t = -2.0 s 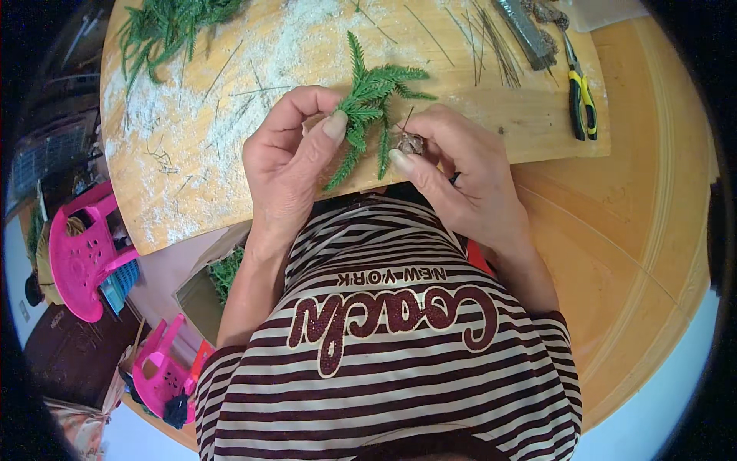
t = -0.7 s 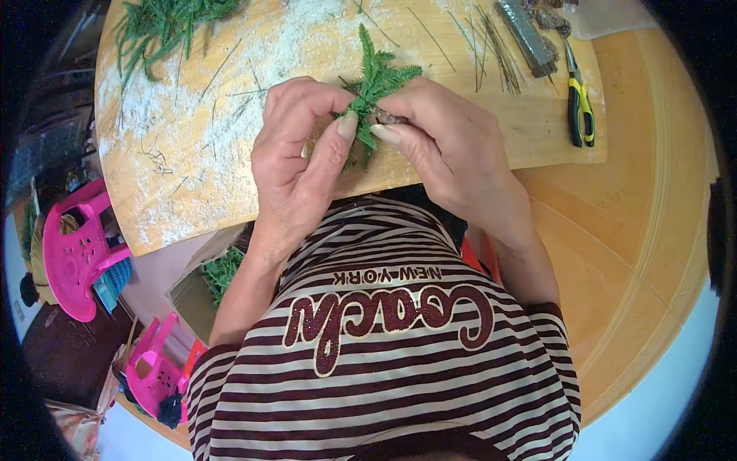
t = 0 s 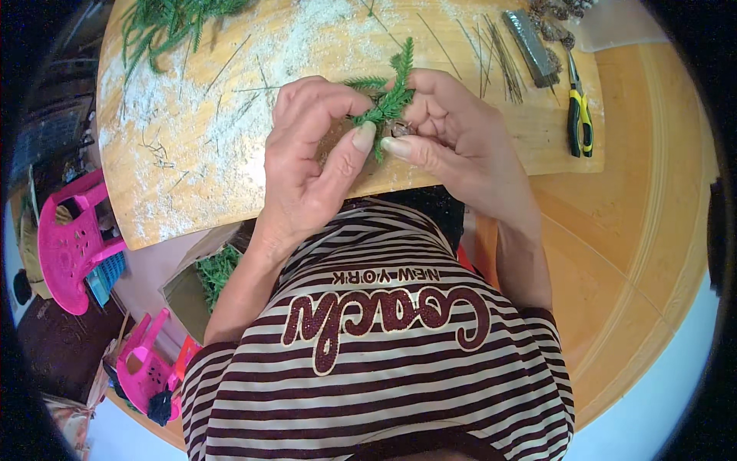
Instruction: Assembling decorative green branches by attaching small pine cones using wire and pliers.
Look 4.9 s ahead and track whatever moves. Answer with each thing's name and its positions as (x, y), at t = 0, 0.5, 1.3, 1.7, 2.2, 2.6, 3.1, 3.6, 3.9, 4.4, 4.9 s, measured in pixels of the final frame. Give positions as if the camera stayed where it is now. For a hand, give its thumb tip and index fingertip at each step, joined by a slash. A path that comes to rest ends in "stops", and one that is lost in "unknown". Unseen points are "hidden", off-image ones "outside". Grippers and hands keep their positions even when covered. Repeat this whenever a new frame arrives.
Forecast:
green pine sprig: (387, 104) (397, 90) (421, 80) (411, 48) (380, 125) (376, 145) (403, 135) (488, 151) (441, 119) (477, 124) (560, 140)
small brown pine cone: (401, 130) (398, 124) (415, 121) (396, 121) (342, 172) (314, 169) (363, 159) (455, 177) (452, 167) (446, 150) (492, 135)
left hand: (370, 132)/(366, 115) (381, 114)/(372, 108) (403, 101)/(398, 93) (390, 82)/(386, 72) (366, 103)/(366, 95) (353, 70)/(376, 96) (388, 115)/(400, 99) (470, 126)/(477, 64) (451, 125)/(448, 57) (467, 103)/(467, 94) (557, 151)/(562, 136)
right hand: (400, 145)/(394, 90) (398, 141)/(398, 90) (414, 138)/(414, 86) (466, 60)/(471, 38) (402, 95)/(418, 79) (391, 81)/(403, 71) (428, 110)/(437, 98) (510, 141)/(519, 124) (474, 125)/(493, 121) (523, 136)/(522, 97) (584, 162)/(598, 167)

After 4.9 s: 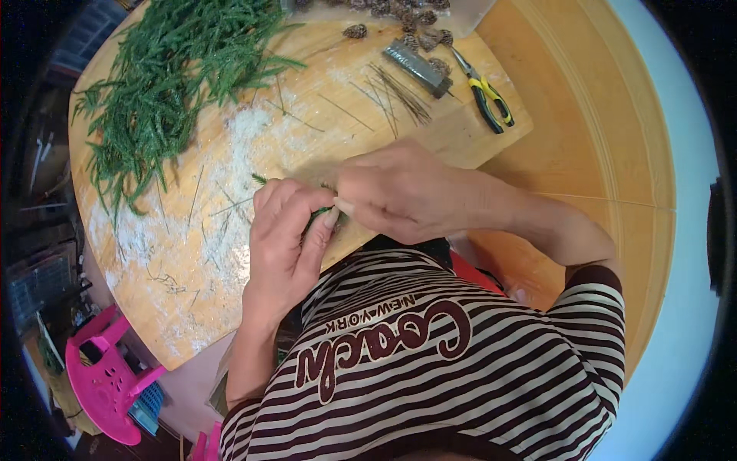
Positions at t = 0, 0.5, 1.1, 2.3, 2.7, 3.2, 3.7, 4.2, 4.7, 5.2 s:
green pine sprig: (322, 212) (302, 189) (272, 204) (250, 281) (258, 291) (269, 260) (257, 251) (256, 251) (263, 248) (263, 246)
small brown pine cone: (287, 235) (301, 215) (271, 229) (229, 288) (236, 292) (253, 275) (254, 271) (252, 273) (254, 267) (253, 266)
yellow and black pliers: (481, 89) (473, 89) (484, 102) (385, 196) (387, 202) (387, 196) (375, 198) (371, 197) (372, 191) (370, 189)
left hand: (335, 215)/(331, 203) (288, 194)/(289, 187) (258, 203)/(260, 193) (226, 258)/(241, 261) (237, 272)/(258, 267) (259, 248)/(263, 243) (247, 242)/(250, 241) (243, 243)/(247, 239) (246, 237)/(250, 231) (245, 236)/(250, 230)
right hand: (354, 209)/(373, 201) (484, 118)/(494, 106) (493, 129)/(493, 120) (356, 252)/(345, 240) (359, 254)/(356, 247) (359, 242)/(355, 238) (350, 265)/(336, 249) (347, 265)/(337, 252) (347, 252)/(339, 239) (345, 250)/(338, 237)

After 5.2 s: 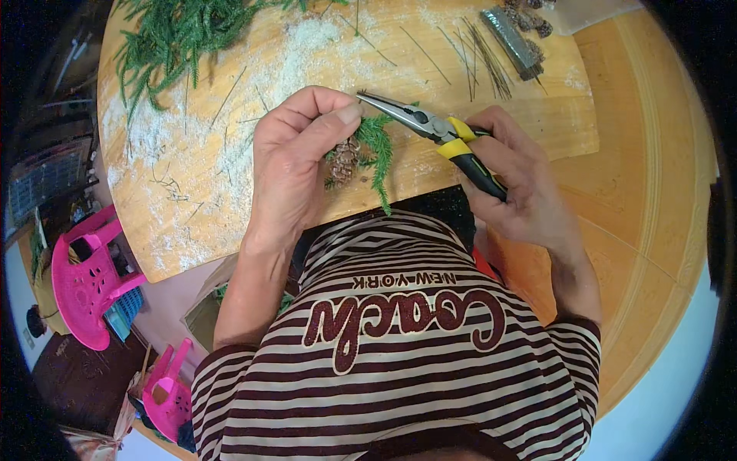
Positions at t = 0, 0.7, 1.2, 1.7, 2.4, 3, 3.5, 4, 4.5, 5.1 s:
green pine sprig: (371, 136) (349, 138) (358, 139) (359, 129) (357, 122) (363, 126) (359, 128) (361, 132) (367, 133) (368, 143)
small brown pine cone: (342, 161) (318, 168) (327, 173) (329, 164) (333, 159) (335, 160) (329, 165) (331, 166) (345, 165) (343, 171)
yellow and black pliers: (449, 136) (456, 159) (449, 156) (450, 156) (448, 147) (445, 139) (451, 136) (459, 149) (454, 155) (455, 163)
left hand: (349, 112)/(358, 107) (322, 119)/(326, 104) (330, 131)/(337, 119) (340, 122)/(344, 112) (335, 106)/(336, 96) (335, 107)/(340, 96) (328, 115)/(336, 96) (329, 128)/(325, 76) (345, 129)/(338, 82) (344, 135)/(340, 90)
right hand: (471, 183)/(472, 164) (476, 220)/(469, 186) (480, 231)/(465, 195) (479, 236)/(470, 198) (470, 212)/(470, 183) (481, 187)/(472, 171) (474, 198)/(467, 170) (496, 231)/(470, 193) (496, 235)/(470, 198) (496, 243)/(468, 200)

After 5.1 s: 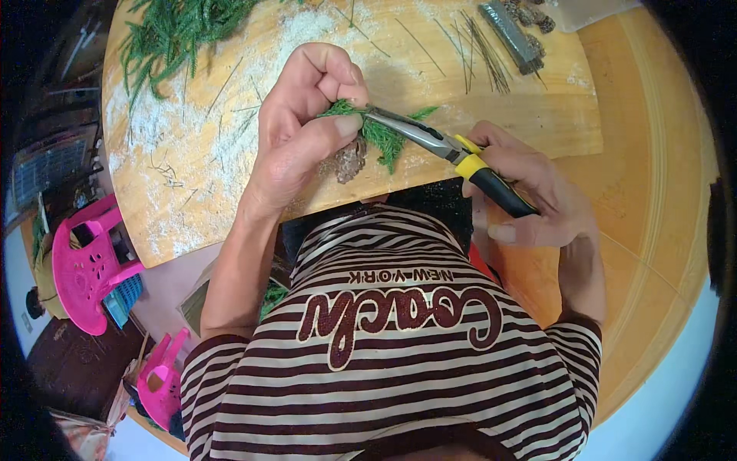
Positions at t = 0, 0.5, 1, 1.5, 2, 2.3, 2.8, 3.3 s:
green pine sprig: (375, 133) (377, 140) (367, 124) (339, 85) (298, 104) (284, 116) (195, 172) (174, 119)
small brown pine cone: (349, 160) (353, 166) (358, 157) (345, 125) (325, 142) (308, 155) (217, 203) (208, 157)
yellow and black pliers: (463, 157) (460, 164) (450, 150) (450, 133) (418, 138) (408, 141) (335, 170) (614, 85)
left hand: (351, 123)/(349, 77) (352, 132)/(358, 83) (340, 123)/(346, 74) (322, 94)/(306, 38) (300, 117)/(273, 59) (283, 130)/(252, 74) (200, 181)/(160, 138) (189, 145)/(178, 132)
right hand: (502, 240)/(474, 195) (486, 225)/(470, 200) (477, 212)/(464, 191) (476, 226)/(464, 177) (448, 212)/(435, 184) (436, 220)/(425, 189) (352, 249)/(345, 220) (601, 137)/(596, 120)

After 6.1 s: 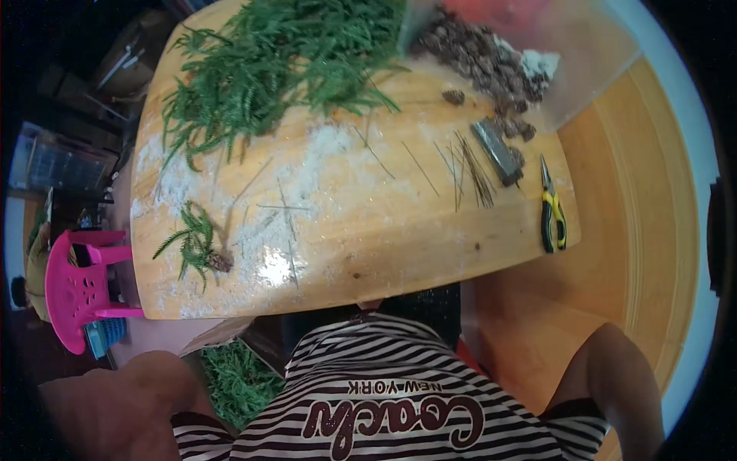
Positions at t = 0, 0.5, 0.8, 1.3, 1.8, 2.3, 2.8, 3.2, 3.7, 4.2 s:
small brown pine cone: (454, 97) (454, 97) (454, 97) (454, 97) (454, 97) (454, 97) (454, 97) (454, 97) (434, 86) (429, 94)
thin piece of wire: hidden hidden hidden hidden hidden (479, 160) (469, 159) (474, 158) (500, 141) (502, 145)
right hand: (639, 246)/(650, 229) (624, 237)/(625, 227) (565, 209)/(562, 207) (505, 181)/(507, 179) (503, 180)/(509, 176) (498, 178)/(503, 173) (496, 182)/(499, 180) (496, 165)/(500, 170) (507, 160)/(507, 167) (514, 165)/(510, 163)

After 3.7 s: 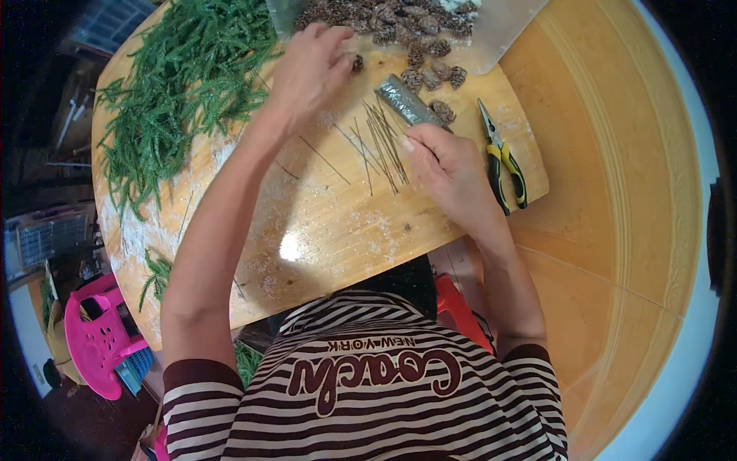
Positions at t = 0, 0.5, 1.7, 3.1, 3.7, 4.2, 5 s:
small brown pine cone: (354, 63) (356, 72) (310, 209) (322, 218) (325, 219) (370, 236) (368, 241)
thin piece of wire: (397, 129) (403, 130) (327, 212) (335, 225) (338, 222) (377, 238) (375, 244)
left hand: (350, 51)/(345, 44) (354, 85)/(352, 68) (318, 222)/(306, 203) (305, 208)/(319, 198) (309, 210)/(324, 200) (366, 231)/(372, 227) (378, 255)/(375, 234)
right hand: (407, 148)/(409, 153) (417, 149)/(414, 147) (348, 227)/(338, 216) (343, 236)/(338, 225) (359, 233)/(352, 224) (403, 243)/(395, 234) (373, 219)/(376, 227)

